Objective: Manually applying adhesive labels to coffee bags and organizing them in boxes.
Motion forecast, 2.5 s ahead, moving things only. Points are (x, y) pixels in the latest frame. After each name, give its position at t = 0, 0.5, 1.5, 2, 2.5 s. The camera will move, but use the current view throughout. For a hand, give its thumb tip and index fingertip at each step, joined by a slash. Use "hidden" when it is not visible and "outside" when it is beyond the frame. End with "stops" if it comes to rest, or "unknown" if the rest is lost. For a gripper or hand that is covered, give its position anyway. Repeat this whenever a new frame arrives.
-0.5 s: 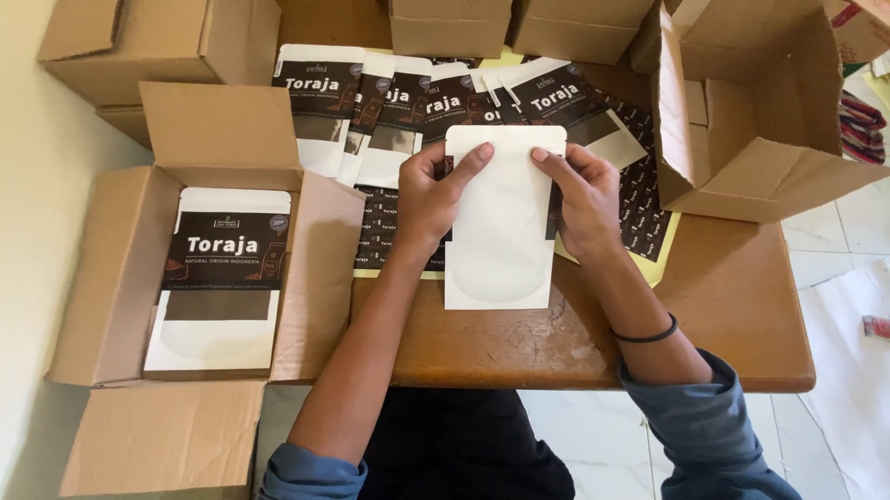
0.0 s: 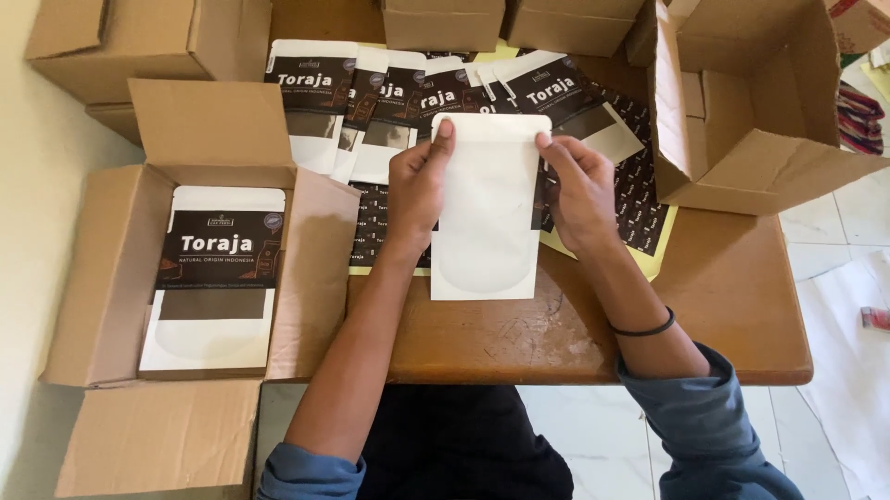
white coffee pouch with dark label: (488, 206) (496, 217) (496, 221) (491, 227) (489, 211)
left hand: (448, 127)/(447, 175) (450, 122)/(447, 182) (472, 142)/(467, 187) (500, 153)/(485, 176) (496, 141)/(476, 181)
right hand: (535, 134)/(527, 148) (547, 127)/(523, 160) (552, 143)/(533, 173) (508, 157)/(514, 175) (500, 165)/(513, 171)

